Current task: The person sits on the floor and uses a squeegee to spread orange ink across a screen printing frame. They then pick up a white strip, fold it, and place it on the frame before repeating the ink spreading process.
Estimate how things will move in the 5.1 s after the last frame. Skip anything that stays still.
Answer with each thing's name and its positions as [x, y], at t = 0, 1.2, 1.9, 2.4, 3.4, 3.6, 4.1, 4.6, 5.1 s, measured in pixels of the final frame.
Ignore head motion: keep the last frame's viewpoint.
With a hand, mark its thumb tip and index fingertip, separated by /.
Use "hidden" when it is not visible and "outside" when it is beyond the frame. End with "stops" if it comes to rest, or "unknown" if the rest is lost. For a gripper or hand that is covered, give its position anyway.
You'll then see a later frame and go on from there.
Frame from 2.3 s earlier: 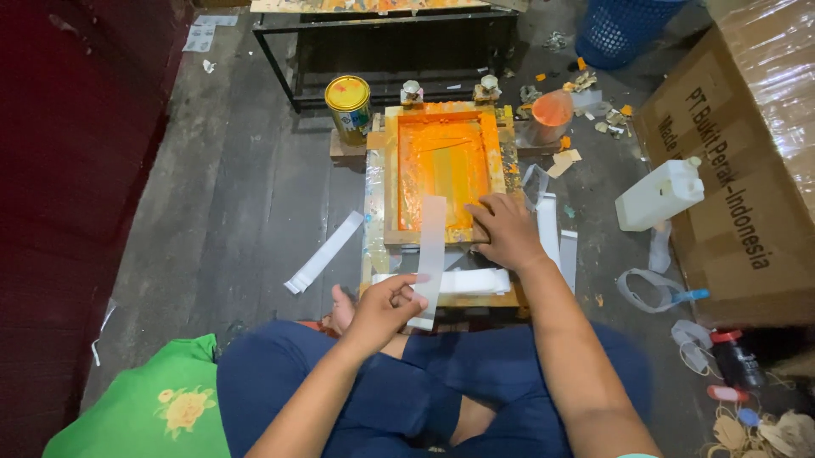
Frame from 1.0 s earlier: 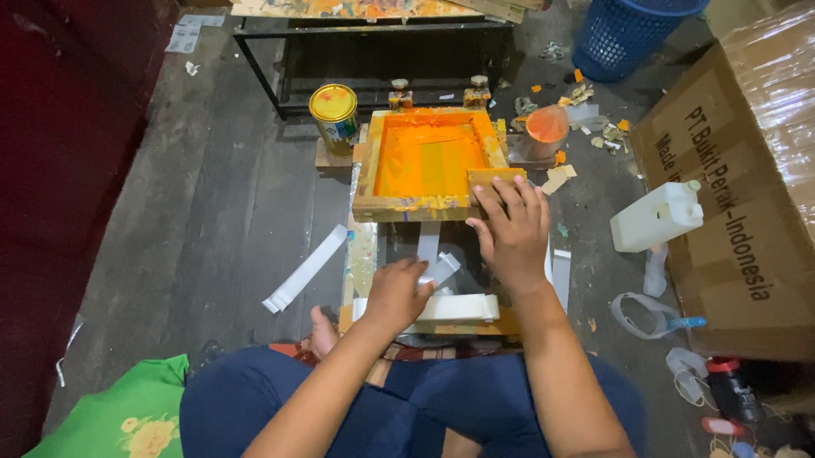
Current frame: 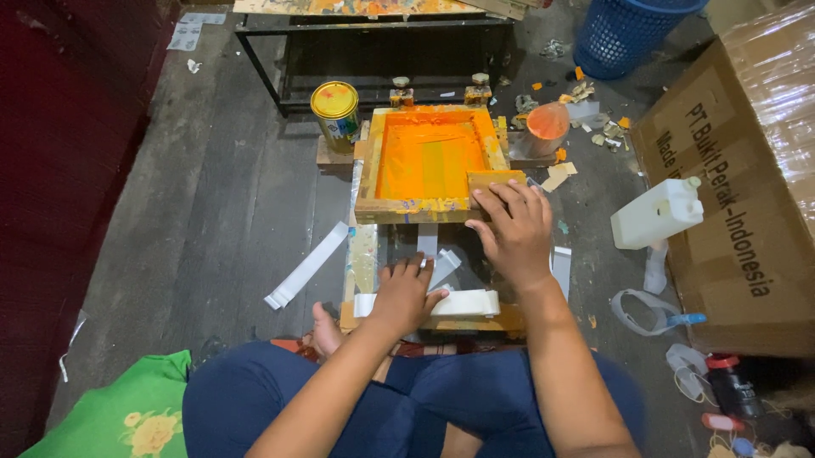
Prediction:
wooden screen printing frame with orange ink: [432, 163] [435, 186] stops
small wooden squeegee: [495, 186] [483, 236] [473, 239] [460, 242] [440, 208] [440, 228] [440, 233] [439, 186] [445, 232]
left hand: [445, 292]/[430, 262] [431, 288]/[422, 276] [385, 326]/[382, 310] [403, 296]/[395, 268] [395, 246]/[378, 223] [396, 261]/[382, 233] [397, 272]/[383, 244] [399, 258]/[385, 225] [398, 264]/[386, 231]
right hand: [471, 220]/[477, 193] [465, 258]/[462, 224] [465, 260]/[458, 225] [459, 260]/[450, 233] [443, 222]/[425, 197] [443, 243]/[427, 220] [447, 247]/[429, 231] [438, 199]/[428, 186] [448, 248]/[431, 221]

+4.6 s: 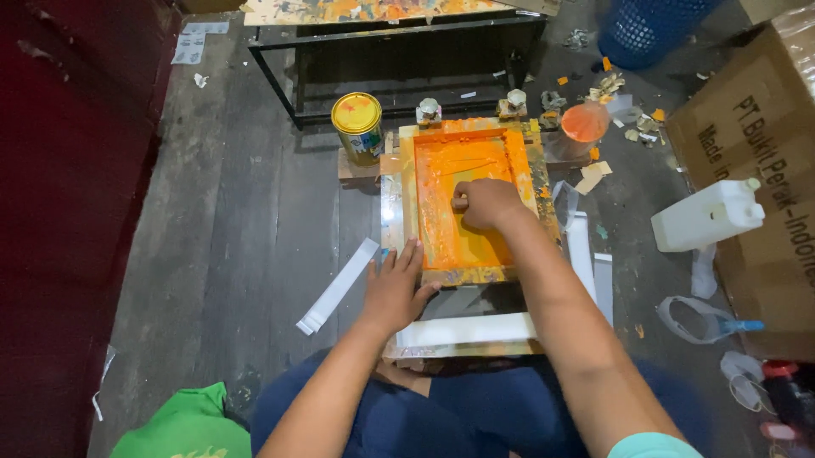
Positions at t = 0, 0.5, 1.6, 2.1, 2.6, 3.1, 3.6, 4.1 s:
small wooden squeegee: [472, 201] [483, 250] [482, 218] [481, 235] [486, 258] [476, 205] [483, 252] [481, 221]
right hand: [473, 215]/[460, 201] [487, 268]/[466, 238] [482, 236]/[472, 215] [482, 253]/[469, 226] [494, 273]/[477, 250] [475, 218]/[461, 197] [480, 273]/[469, 244] [480, 234]/[467, 215]

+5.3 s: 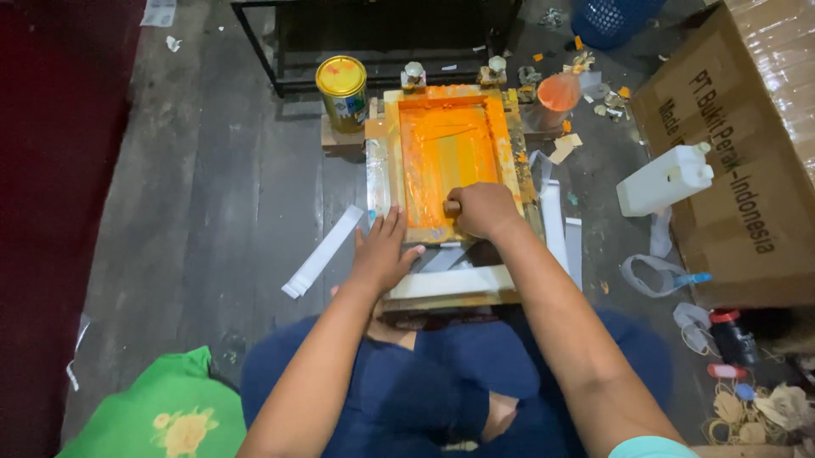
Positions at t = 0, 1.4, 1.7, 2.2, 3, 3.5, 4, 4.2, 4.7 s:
small wooden squeegee: [465, 206] [460, 190] [453, 170] [457, 212] [452, 170] [455, 205] [459, 197] [452, 167] [452, 189]
left hand: [424, 247]/[404, 212] [418, 238]/[401, 210] [420, 232]/[402, 202] [416, 244]/[400, 211] [422, 229]/[403, 201] [417, 243]/[401, 209] [420, 245]/[404, 212] [420, 232]/[403, 205] [416, 240]/[402, 208]
right hand: [464, 220]/[452, 202] [459, 206]/[444, 188] [455, 183]/[442, 167] [460, 228]/[444, 199] [453, 183]/[442, 169] [457, 222]/[442, 193] [460, 210]/[447, 195] [454, 178]/[442, 167] [452, 209]/[438, 179]

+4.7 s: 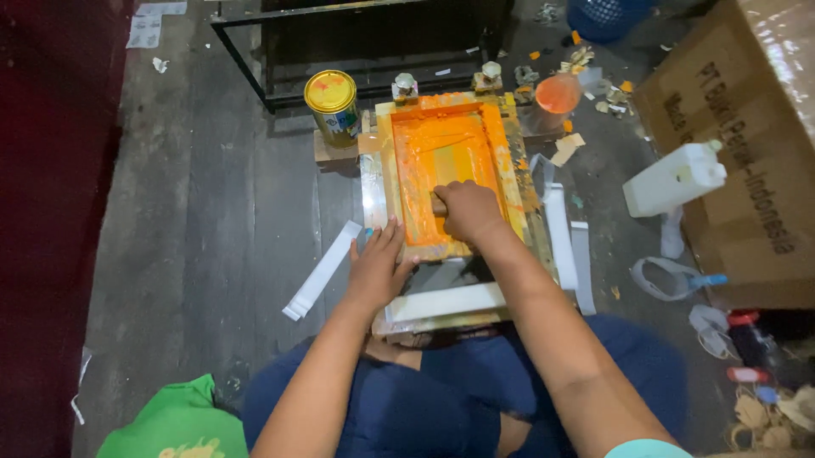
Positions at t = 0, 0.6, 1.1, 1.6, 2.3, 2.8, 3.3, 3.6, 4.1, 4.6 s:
small wooden squeegee: [452, 202] [456, 214] [451, 189] [463, 241] [449, 186] [461, 232] [455, 199] [446, 184] [463, 240] [522, 215]
left hand: [417, 258]/[402, 225] [418, 259]/[409, 233] [421, 247]/[408, 220] [417, 267]/[403, 237] [418, 247]/[404, 221] [415, 253]/[403, 226] [412, 245]/[401, 224] [410, 242]/[402, 219] [411, 260]/[402, 238] [409, 255]/[401, 237]
right hand: [453, 223]/[437, 192] [455, 231]/[443, 214] [455, 204]/[446, 195] [467, 255]/[447, 228] [450, 199]/[441, 188] [458, 249]/[444, 222] [459, 212]/[444, 197] [445, 208]/[434, 179] [463, 256]/[446, 231] [527, 236]/[501, 197]

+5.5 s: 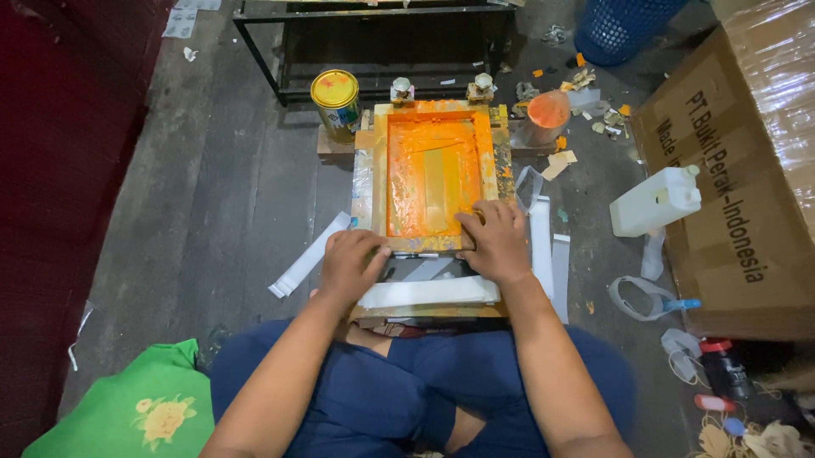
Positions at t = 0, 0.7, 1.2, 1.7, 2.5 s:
wooden screen printing frame with orange ink: [434, 178] [434, 152] [432, 155] [433, 166] [435, 176]
small wooden squeegee: [481, 228] [492, 179] [491, 182] [489, 204] [486, 221]
translucent white strip: hidden [431, 236] [430, 236] [420, 258] [434, 244]
left hand: [388, 251]/[385, 242] [427, 260]/[434, 238] [412, 265]/[417, 251] [362, 248]/[369, 239] [377, 244]/[389, 243]
right hand: [462, 252]/[459, 218] [464, 212]/[483, 183] [461, 216]/[480, 188] [465, 235]/[480, 202] [418, 280]/[426, 268]

